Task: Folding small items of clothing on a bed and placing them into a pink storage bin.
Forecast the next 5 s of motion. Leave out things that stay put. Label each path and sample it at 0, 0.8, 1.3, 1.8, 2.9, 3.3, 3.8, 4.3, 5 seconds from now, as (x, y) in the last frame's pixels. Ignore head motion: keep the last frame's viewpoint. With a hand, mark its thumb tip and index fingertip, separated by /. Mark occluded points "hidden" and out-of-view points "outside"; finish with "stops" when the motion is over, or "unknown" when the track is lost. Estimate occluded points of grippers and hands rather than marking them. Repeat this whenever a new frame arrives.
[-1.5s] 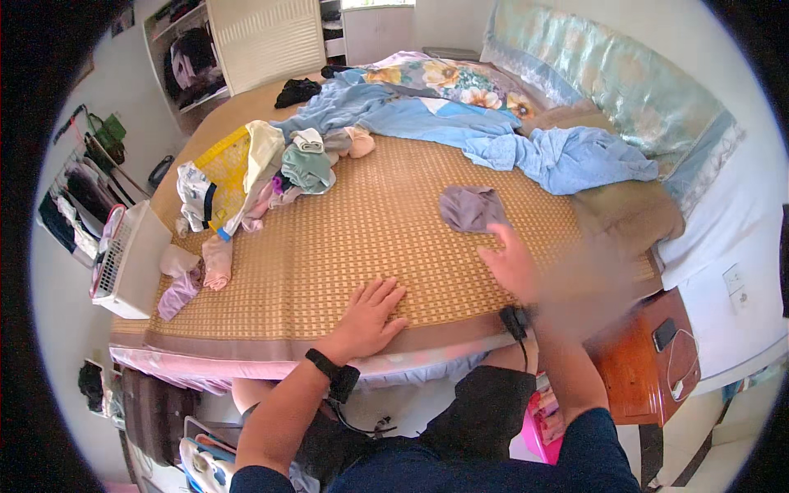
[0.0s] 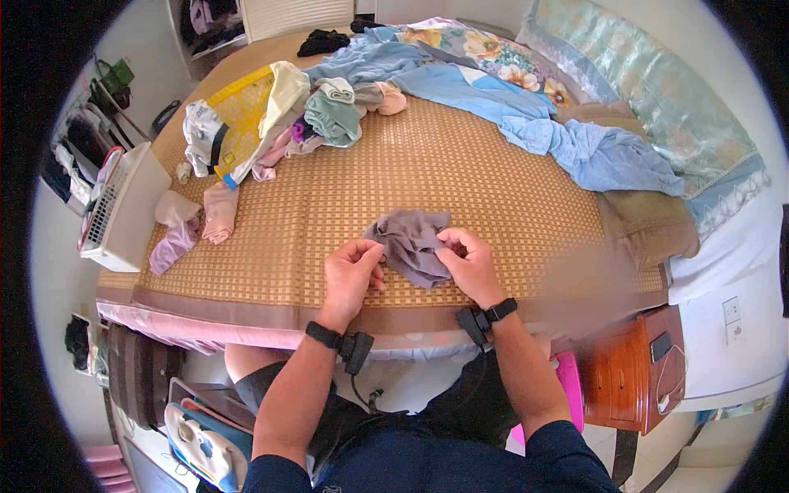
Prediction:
mauve sports bra: (412, 244) (431, 234) (438, 250) (409, 269) (394, 273) (399, 170) (397, 263) (397, 275) (395, 280)
left hand: (379, 248)/(381, 249) (380, 248)/(382, 246) (397, 271)/(394, 262) (360, 253)/(355, 247) (290, 215)/(296, 235) (281, 150)/(284, 170) (336, 305)/(343, 291) (331, 327)/(338, 311) (320, 333)/(329, 318)
right hand: (439, 253)/(438, 239) (429, 275)/(438, 263) (445, 272)/(457, 265) (458, 262)/(461, 237) (487, 246)/(482, 246) (513, 155)/(509, 153) (467, 290)/(466, 285) (476, 300)/(478, 294) (479, 302)/(483, 298)

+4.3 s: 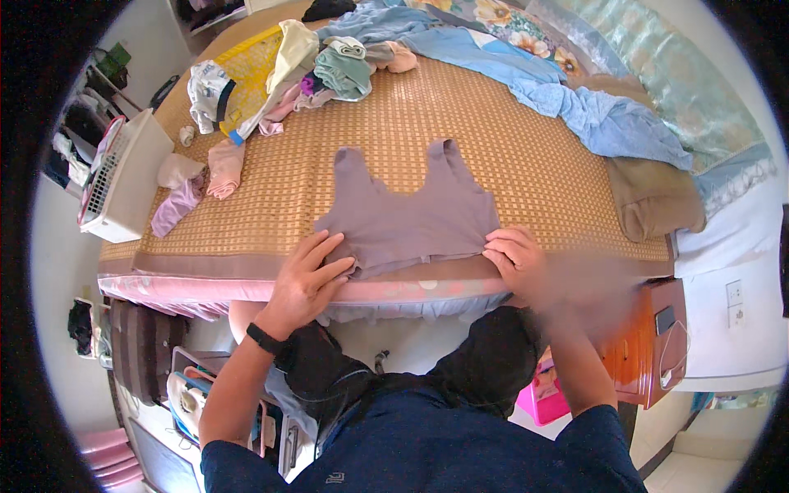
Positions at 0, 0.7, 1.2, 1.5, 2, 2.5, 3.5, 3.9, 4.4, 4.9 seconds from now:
mauve sports bra: (409, 224) (407, 229) (407, 251) (403, 211) (313, 206) (435, 203) (440, 198) (438, 200) (435, 183) (436, 177)
left hand: (340, 279)/(348, 261) (328, 286)/(338, 268) (275, 242)/(283, 227) (274, 177)/(280, 168) (220, 107)/(226, 100) (452, 125)/(451, 122) (389, 281)/(389, 253) (375, 268)/(376, 250) (436, 264)/(433, 229) (415, 210)/(406, 215)
right hand: (488, 253)/(490, 247) (492, 255)/(496, 250) (526, 229)/(527, 222) (521, 174)/(514, 175) (438, 217)/(428, 198) (493, 235)/(491, 227) (512, 247)/(501, 241) (503, 254)/(499, 240) (493, 215)/(490, 210) (473, 189)/(478, 193)

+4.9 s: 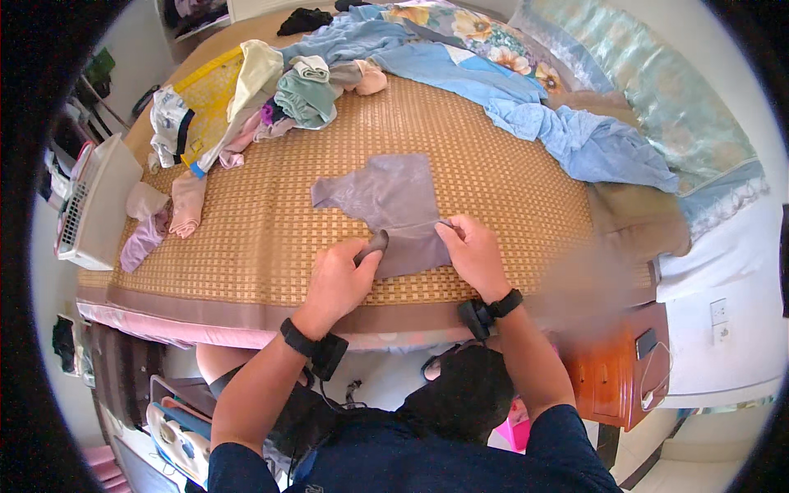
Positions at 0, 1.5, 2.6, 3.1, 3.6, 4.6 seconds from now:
mauve sports bra: (399, 214) (397, 219) (401, 232) (400, 232) (399, 232) (406, 231)
left hand: (376, 253)/(367, 257) (299, 276)/(297, 277) (358, 178)/(350, 166) (361, 186)/(362, 157) (365, 181)/(368, 151) (366, 214)/(374, 206)
right hand: (440, 226)/(446, 228) (439, 224)/(448, 226) (427, 176)/(431, 159) (426, 174)/(429, 159) (426, 175)/(427, 162) (442, 219)/(435, 214)

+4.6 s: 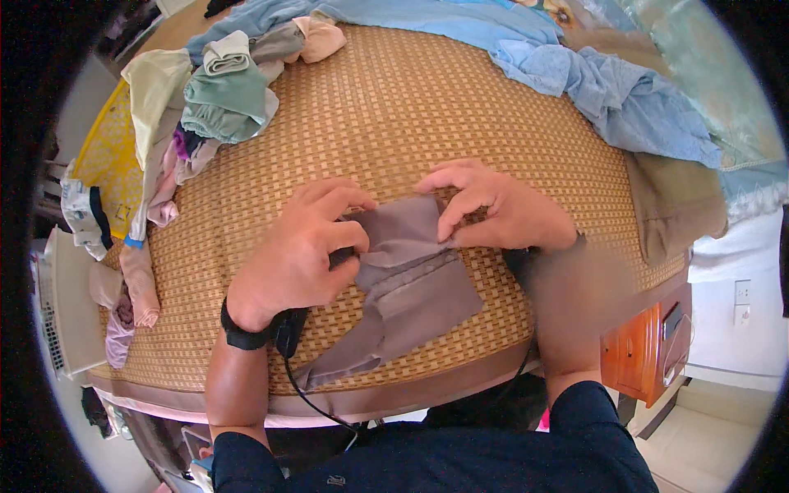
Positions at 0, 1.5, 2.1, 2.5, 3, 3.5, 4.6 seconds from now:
mauve sports bra: (409, 274) (403, 277) (399, 278) (401, 277) (395, 275) (388, 266) (388, 266)
left hand: (348, 258)/(357, 249) (251, 237)/(267, 221) (272, 258)/(275, 217) (243, 257)/(251, 245) (225, 242)/(225, 228) (370, 232)/(354, 204) (361, 237)/(349, 222)
right hand: (456, 242)/(446, 237) (428, 225)/(431, 181) (429, 228)/(435, 183) (426, 224)/(430, 180) (420, 223)/(423, 178) (415, 215)/(416, 174) (416, 217)/(419, 189)

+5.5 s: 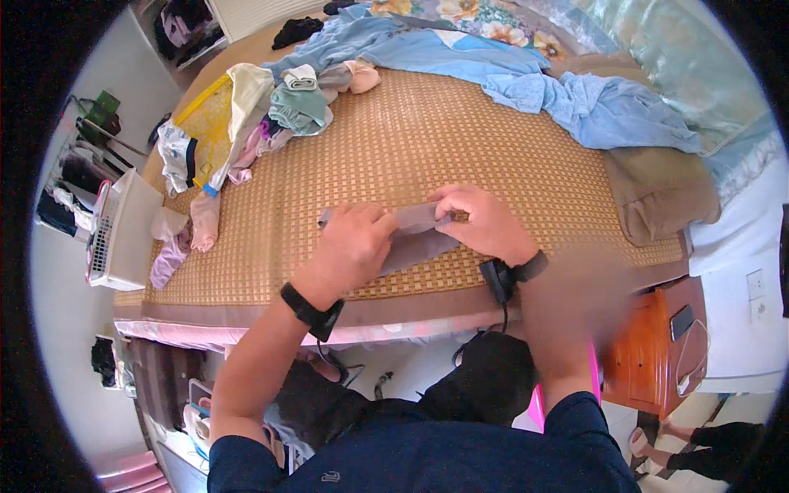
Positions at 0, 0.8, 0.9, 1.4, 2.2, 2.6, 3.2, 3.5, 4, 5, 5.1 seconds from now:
left hand: (387, 240)/(389, 231) (372, 259)/(380, 249) (372, 265)/(380, 256) (342, 264)/(352, 251) (326, 276)/(329, 263) (327, 267)/(325, 250) (324, 277)/(316, 275) (323, 280)/(316, 277) (323, 298)/(311, 277) (330, 296)/(312, 282) (332, 302)/(316, 289)
right hand: (441, 227)/(442, 217) (454, 233)/(448, 228) (456, 232)/(448, 228) (460, 230)/(449, 227) (463, 227)/(451, 226) stops

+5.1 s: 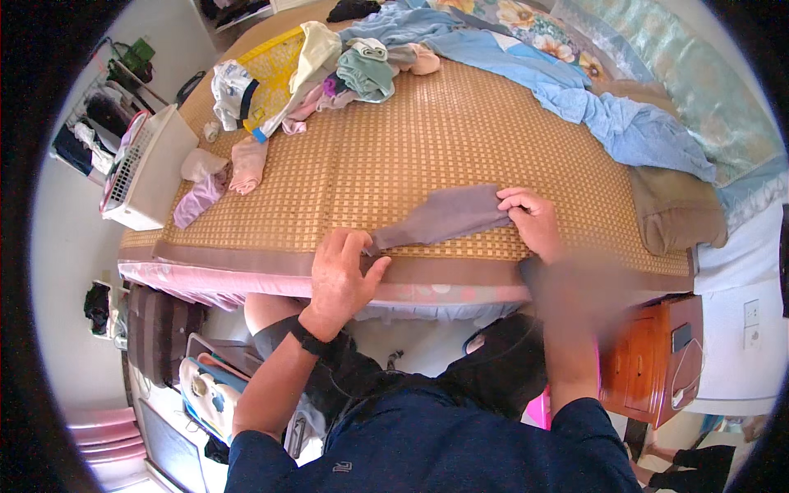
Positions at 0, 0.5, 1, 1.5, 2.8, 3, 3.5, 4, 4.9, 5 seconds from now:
mauve sports bra: (448, 214) (447, 215) (448, 214) (444, 214) (431, 215) (426, 213) (432, 216) stops
left hand: (379, 259)/(368, 243) (368, 249)/(370, 241) (371, 249)/(369, 242) (369, 244)/(362, 233) (357, 166)/(362, 156) (372, 148)/(378, 139) (418, 290)/(437, 258) (416, 288)/(429, 265) (414, 270)/(413, 260) (415, 267)/(412, 260)
right hand: (512, 210)/(502, 208) (512, 210)/(503, 207) (513, 210)/(504, 207) (514, 217)/(508, 211) (480, 225)/(480, 210) (467, 236)/(472, 213) (457, 249)/(471, 223) (458, 261)/(466, 235) (456, 276)/(457, 258) (454, 273)/(459, 258)

